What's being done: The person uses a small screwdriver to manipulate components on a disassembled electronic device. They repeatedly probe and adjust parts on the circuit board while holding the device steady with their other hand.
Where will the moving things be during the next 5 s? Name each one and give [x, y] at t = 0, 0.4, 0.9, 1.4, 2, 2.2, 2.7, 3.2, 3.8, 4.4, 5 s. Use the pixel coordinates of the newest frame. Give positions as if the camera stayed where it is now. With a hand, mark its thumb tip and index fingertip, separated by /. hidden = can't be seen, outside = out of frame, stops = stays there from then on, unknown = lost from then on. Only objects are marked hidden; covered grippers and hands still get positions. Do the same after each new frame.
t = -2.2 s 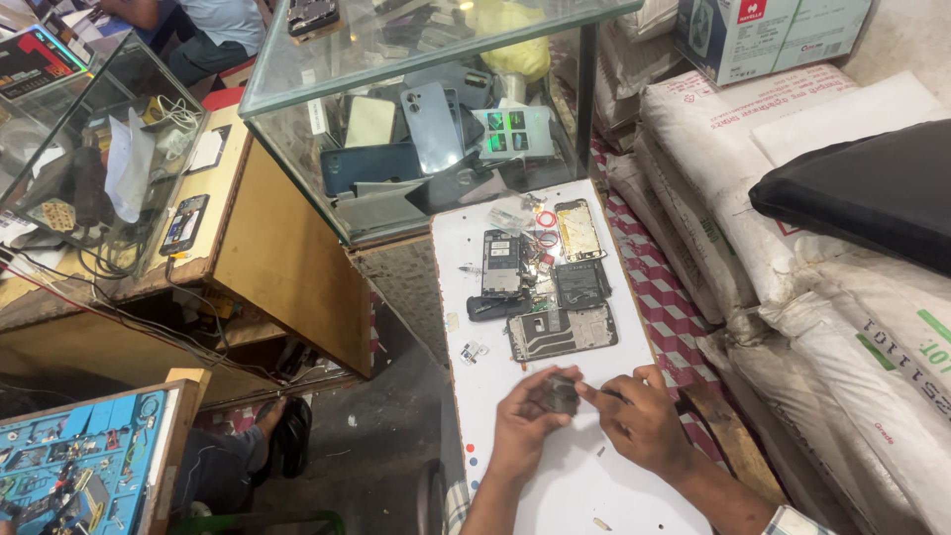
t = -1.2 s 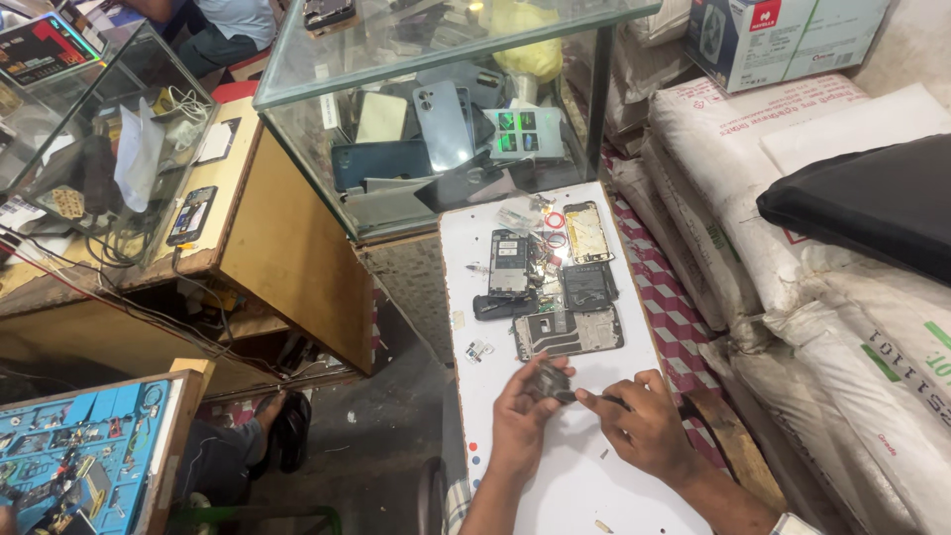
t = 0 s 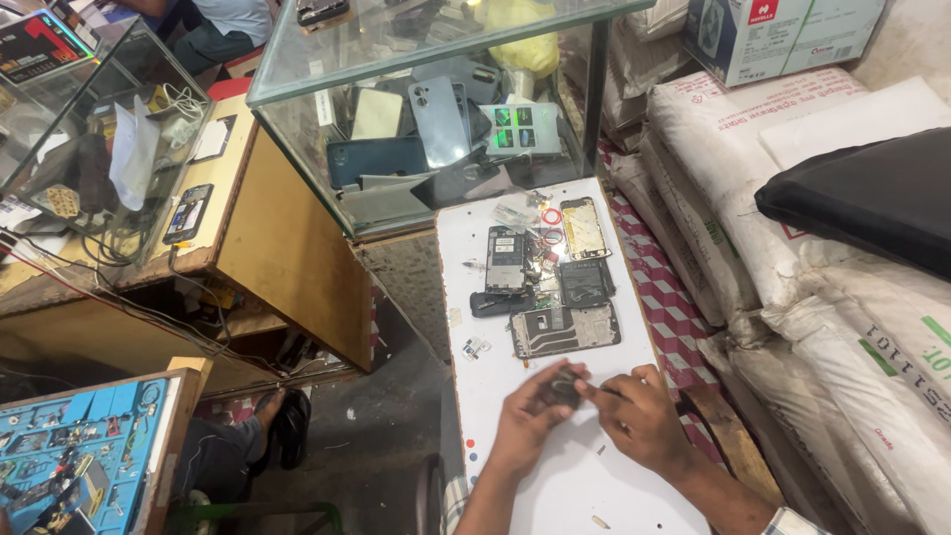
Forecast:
left hand: [573, 412]/[566, 361] [569, 407]/[560, 357] [561, 402]/[552, 356] [576, 414]/[566, 361] [564, 412]/[554, 361] [565, 409]/[557, 360] [568, 409]/[557, 358] [559, 406]/[547, 357] [557, 402]/[543, 355] stops

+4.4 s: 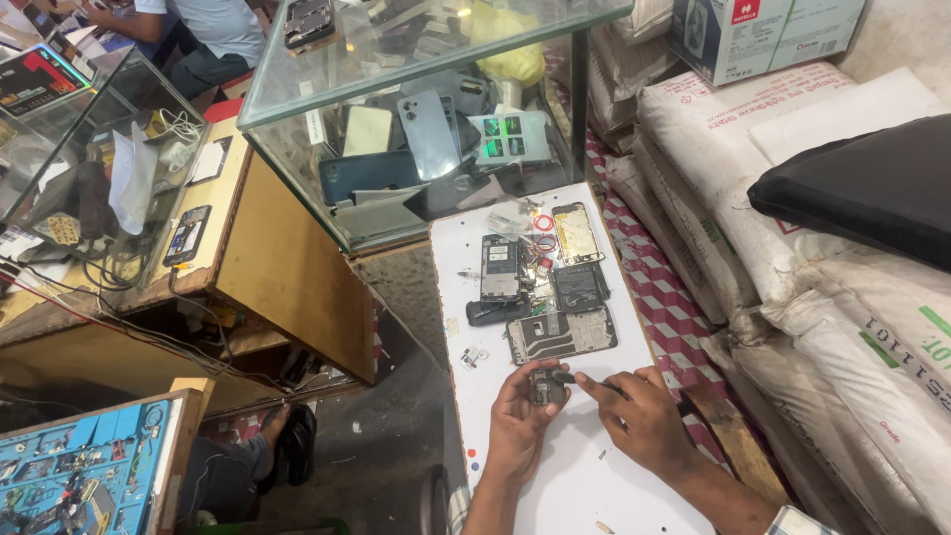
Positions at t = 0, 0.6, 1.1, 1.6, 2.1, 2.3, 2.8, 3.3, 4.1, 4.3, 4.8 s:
small phone circuit board: [545, 386] [557, 390] [557, 392] [554, 392] [566, 401] [556, 391] stops
left hand: [560, 406]/[544, 363] [553, 403]/[543, 361] [562, 410]/[547, 359] [562, 418]/[551, 367] [568, 423]/[559, 372] [561, 417]/[550, 367] stops
right hand: [600, 404]/[578, 372] [598, 408]/[572, 382] [601, 406]/[577, 373] [598, 412]/[573, 392] [605, 411]/[583, 383] [599, 414]/[577, 396] [601, 411]/[579, 387] [600, 413]/[574, 391] [603, 404]/[584, 376] [600, 413]/[574, 390] [602, 403]/[581, 373]

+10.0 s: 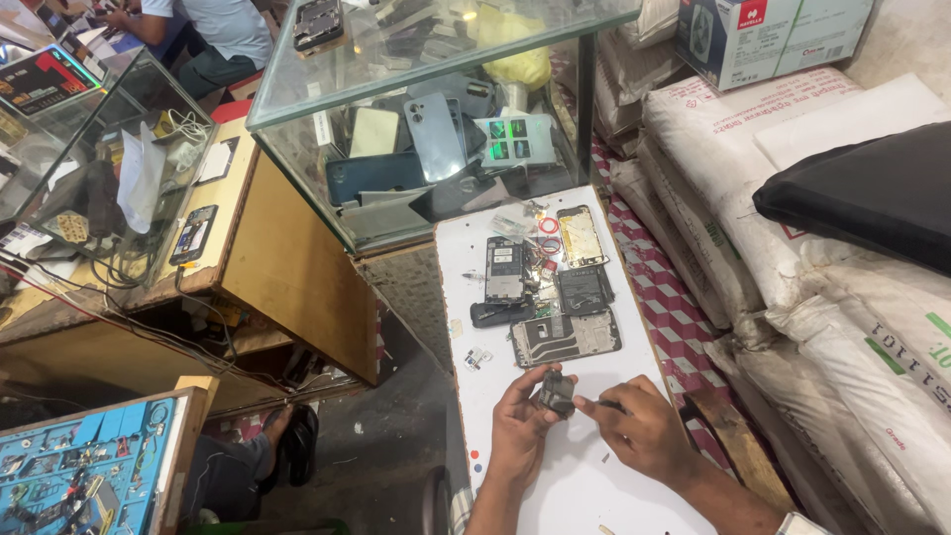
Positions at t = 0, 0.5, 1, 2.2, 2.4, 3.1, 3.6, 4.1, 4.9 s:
left hand: [559, 415]/[548, 371] [558, 415]/[548, 369] [551, 411]/[542, 366] [560, 416]/[561, 378] [565, 418]/[564, 377] [561, 419]/[565, 374] [553, 418]/[570, 388] [561, 417]/[571, 380] [572, 420]/[564, 384]

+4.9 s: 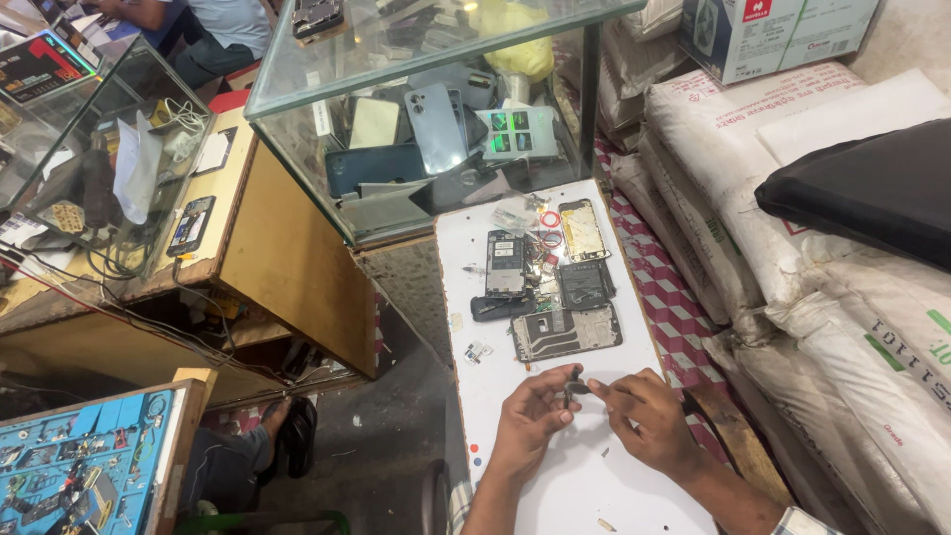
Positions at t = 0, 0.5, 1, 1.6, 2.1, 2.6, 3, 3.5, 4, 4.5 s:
small phone circuit board: [569, 391] [570, 387] [558, 381] [543, 389] [553, 391] [548, 392] [552, 395] [557, 381] [560, 389] [543, 385]
thin black hand tool: [614, 389] [616, 383] [606, 382] [598, 400] [608, 384] [602, 398] [607, 386] [607, 393] [602, 381] [588, 389]
left hand: [573, 414]/[565, 379] [574, 417]/[564, 374] [562, 400]/[556, 367] [538, 381]/[546, 368] [547, 383]/[554, 371] [541, 379]/[548, 369] [547, 383]/[557, 373] [553, 395]/[559, 341] [537, 384]/[552, 338] [493, 369]/[538, 344]
right hand: [607, 406]/[591, 381] [608, 401]/[591, 376] [602, 401]/[580, 372] [603, 415]/[577, 393] [607, 396]/[587, 378] [598, 408]/[579, 399] [609, 400]/[583, 378] [605, 404]/[578, 385] [606, 396]/[577, 372] [591, 403]/[562, 385]

